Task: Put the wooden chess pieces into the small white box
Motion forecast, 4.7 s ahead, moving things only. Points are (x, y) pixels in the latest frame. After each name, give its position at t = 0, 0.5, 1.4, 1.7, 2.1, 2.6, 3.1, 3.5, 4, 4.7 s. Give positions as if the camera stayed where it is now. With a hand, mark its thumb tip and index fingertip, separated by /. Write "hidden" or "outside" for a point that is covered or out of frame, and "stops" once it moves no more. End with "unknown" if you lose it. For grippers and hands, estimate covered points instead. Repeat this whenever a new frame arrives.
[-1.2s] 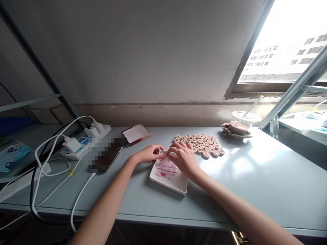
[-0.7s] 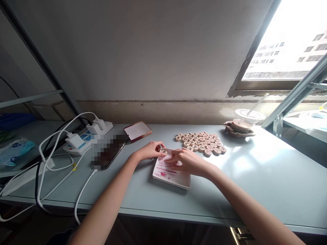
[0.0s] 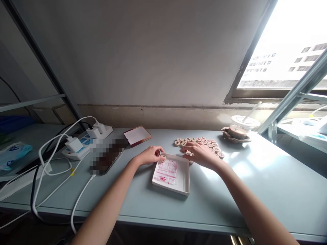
small white box: (172, 174) (172, 172) (175, 171) (175, 172) (173, 172) (169, 171) (170, 168) stops
round wooden chess piece: hidden (189, 151) (179, 152) (172, 156) (170, 158) (167, 158) stops
round wooden chess piece: hidden hidden hidden hidden hidden (192, 164) (183, 148) (171, 155) stops
left hand: (166, 159)/(164, 156) (164, 156)/(162, 153) (179, 194)/(182, 171) (176, 176)/(175, 168) (167, 156)/(167, 155) (168, 157)/(166, 154) (165, 152)/(164, 153) (162, 149)/(164, 149) (154, 143)/(153, 149) (160, 152)/(159, 151)
right hand: (184, 153)/(180, 151) (187, 152)/(185, 151) (179, 155)/(178, 152) (171, 160)/(173, 157) (172, 159)/(169, 156) (181, 154)/(179, 153) (185, 152)/(183, 150) (173, 156)/(172, 153) (186, 147)/(184, 146) (183, 152)/(183, 150)

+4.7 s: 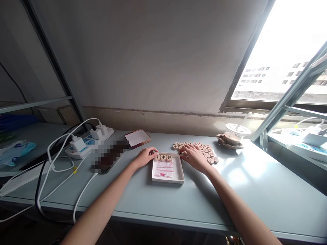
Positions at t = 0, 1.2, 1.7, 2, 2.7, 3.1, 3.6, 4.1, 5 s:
round wooden chess piece: (182, 154) (176, 158) stops
round wooden chess piece: hidden hidden hidden hidden (187, 154) (182, 153) (161, 162) (158, 164) (158, 164)
left hand: (159, 154)/(158, 154) (160, 156)/(159, 155) (159, 156)/(159, 156) (159, 156)/(159, 156) (159, 155)/(159, 155) (159, 155)/(159, 155) (159, 153)/(159, 155) (162, 160)/(160, 156) (162, 160)/(160, 156)
right hand: (181, 155)/(180, 153) (177, 158)/(176, 158) (176, 158)/(174, 158) (177, 156)/(177, 159) (185, 153)/(182, 148) (182, 153)/(181, 153) (162, 164)/(161, 164) (179, 153)/(177, 152) (172, 161)/(170, 157)

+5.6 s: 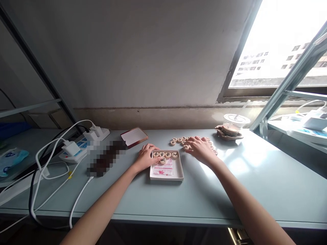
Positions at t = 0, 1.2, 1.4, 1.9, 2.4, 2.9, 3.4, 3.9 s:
round wooden chess piece: (186, 148) (169, 160) stops
round wooden chess piece: hidden hidden hidden (184, 146) (176, 155) (176, 159) stops
left hand: (161, 158)/(160, 151) (160, 158)/(159, 153) (161, 158)/(159, 152) (159, 156)/(159, 153) (158, 155)/(159, 153) (158, 156)/(158, 153) (158, 155)/(158, 152) (155, 151)/(156, 151)
right hand: (185, 148)/(185, 145) (168, 163)/(169, 160) (168, 160)/(169, 161) (185, 147)/(185, 145) (177, 157)/(174, 156) (175, 159)/(175, 160) (172, 159)/(171, 162) (176, 146)/(169, 143)

